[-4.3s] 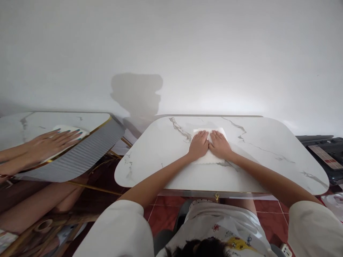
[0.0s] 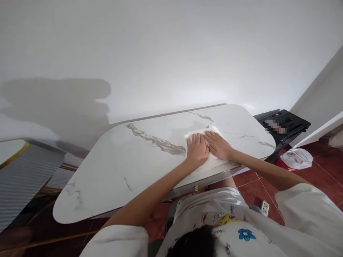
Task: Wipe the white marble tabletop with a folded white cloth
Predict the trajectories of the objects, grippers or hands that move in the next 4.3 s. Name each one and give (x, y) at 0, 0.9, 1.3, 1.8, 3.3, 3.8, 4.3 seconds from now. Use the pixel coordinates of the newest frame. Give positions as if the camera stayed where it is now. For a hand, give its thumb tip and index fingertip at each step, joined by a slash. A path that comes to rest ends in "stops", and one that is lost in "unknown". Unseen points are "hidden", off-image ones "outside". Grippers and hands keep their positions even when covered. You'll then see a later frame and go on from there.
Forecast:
folded white cloth: (207, 150) (215, 127) (205, 115) (221, 117) (226, 119) (223, 110) (237, 113)
left hand: (206, 145)/(203, 135) (216, 123)/(214, 116) (205, 111)/(203, 107) (222, 113)/(219, 107) (227, 115)/(223, 109) (224, 106)/(220, 101) (239, 109)/(235, 103)
right hand: (209, 145)/(203, 135) (218, 123)/(214, 117) (207, 112)/(202, 107) (223, 113)/(218, 107) (228, 114)/(223, 109) (224, 106)/(219, 102) (239, 108)/(234, 104)

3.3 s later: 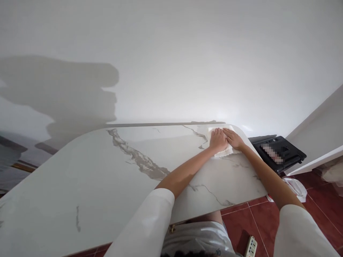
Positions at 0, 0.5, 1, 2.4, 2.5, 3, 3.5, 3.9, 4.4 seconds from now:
folded white cloth: (223, 141) (221, 130) (236, 136) (240, 156) (235, 150) (219, 134) (209, 139) (218, 154) (227, 186)
left hand: (225, 137)/(222, 130) (223, 127)/(220, 121) (238, 133)/(234, 125) (240, 152)/(238, 142) (237, 146)/(235, 137) (221, 129)/(220, 124) (210, 136)/(208, 128) (220, 150)/(217, 140) (229, 182)/(227, 165)
right hand: (226, 137)/(221, 130) (223, 126)/(219, 121) (238, 132)/(233, 126) (242, 151)/(237, 143) (238, 145)/(233, 138) (223, 130)/(220, 124) (212, 135)/(208, 128) (221, 149)/(216, 140) (232, 180)/(226, 165)

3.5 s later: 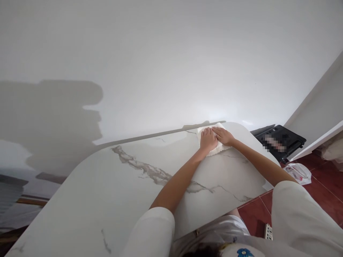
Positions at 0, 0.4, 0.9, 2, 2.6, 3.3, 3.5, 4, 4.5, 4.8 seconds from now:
folded white cloth: (213, 139) (226, 152) (241, 181) (209, 140) (194, 135) (204, 162) (211, 177) (193, 198) (184, 154) (180, 141)
left hand: (215, 136)/(211, 129) (227, 148)/(222, 139) (242, 177)/(237, 161) (209, 137)/(208, 130) (193, 133)/(193, 127) (203, 160)/(200, 148) (211, 174)/(207, 160) (191, 193)/(191, 175) (183, 151)/(183, 141) (178, 139)/(179, 132)
right hand: (216, 134)/(211, 129) (228, 147)/(221, 139) (244, 175)/(235, 161) (211, 135)/(207, 129) (196, 131)/(193, 126) (206, 157)/(201, 147) (214, 172)/(206, 159) (196, 190)/(188, 174) (186, 149)/(183, 141) (181, 138)/(179, 131)

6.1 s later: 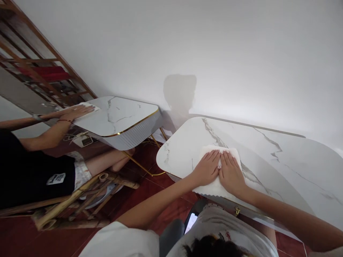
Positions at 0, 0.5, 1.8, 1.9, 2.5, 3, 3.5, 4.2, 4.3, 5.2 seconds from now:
folded white cloth: (220, 171) (216, 144) (201, 145) (199, 152) (183, 145) (199, 126) (188, 127) (170, 156) (173, 159) (194, 124)
left hand: (218, 167)/(221, 154) (215, 141)/(219, 133) (199, 143)/(202, 134) (197, 150)/(200, 140) (184, 142)/(187, 134) (198, 124)/(203, 119) (187, 125)/(191, 119) (170, 154)/(175, 143) (172, 156)/(175, 145) (193, 122)/(195, 117)
right hand: (222, 167)/(221, 154) (218, 141)/(219, 133) (202, 142)/(203, 133) (200, 150)/(201, 139) (185, 143)/(187, 133) (200, 124)/(202, 118) (189, 124)/(191, 118) (171, 153)/(175, 141) (174, 155)/(176, 143) (195, 121)/(195, 116)

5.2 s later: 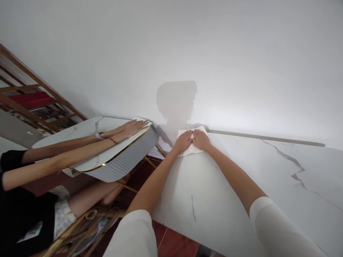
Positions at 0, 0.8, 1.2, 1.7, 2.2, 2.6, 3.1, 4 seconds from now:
folded white cloth: (192, 141) (206, 148) (189, 181) (191, 205) (209, 162) (212, 141) (210, 137) (196, 194)
left hand: (191, 138)/(193, 132) (206, 146)/(207, 137) (189, 179)/(194, 162) (187, 198)/(194, 180) (207, 154)/(211, 149) (207, 134)/(211, 138) (208, 131)/(211, 134) (194, 186)/(202, 172)
right hand: (194, 137)/(193, 131) (208, 147)/(212, 138) (190, 177)/(196, 163) (190, 203)/(196, 180) (210, 158)/(211, 147) (209, 138)/(209, 133) (207, 135)/(204, 133) (196, 190)/(202, 171)

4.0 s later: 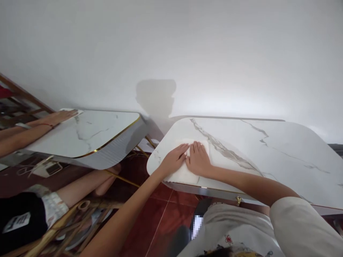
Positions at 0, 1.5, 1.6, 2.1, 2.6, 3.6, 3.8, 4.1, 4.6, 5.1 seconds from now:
folded white cloth: (188, 161) (219, 122) (216, 123) (207, 132) (207, 166) (219, 128) (219, 125) (227, 124) (231, 133) (221, 154)
left hand: (185, 154)/(191, 146) (216, 119)/(218, 116) (215, 120)/(217, 116) (204, 128)/(206, 123) (204, 160)/(207, 149) (218, 125)/(219, 120) (219, 122)/(219, 117) (227, 121)/(227, 117) (231, 129)/(232, 123) (221, 150)/(223, 140)

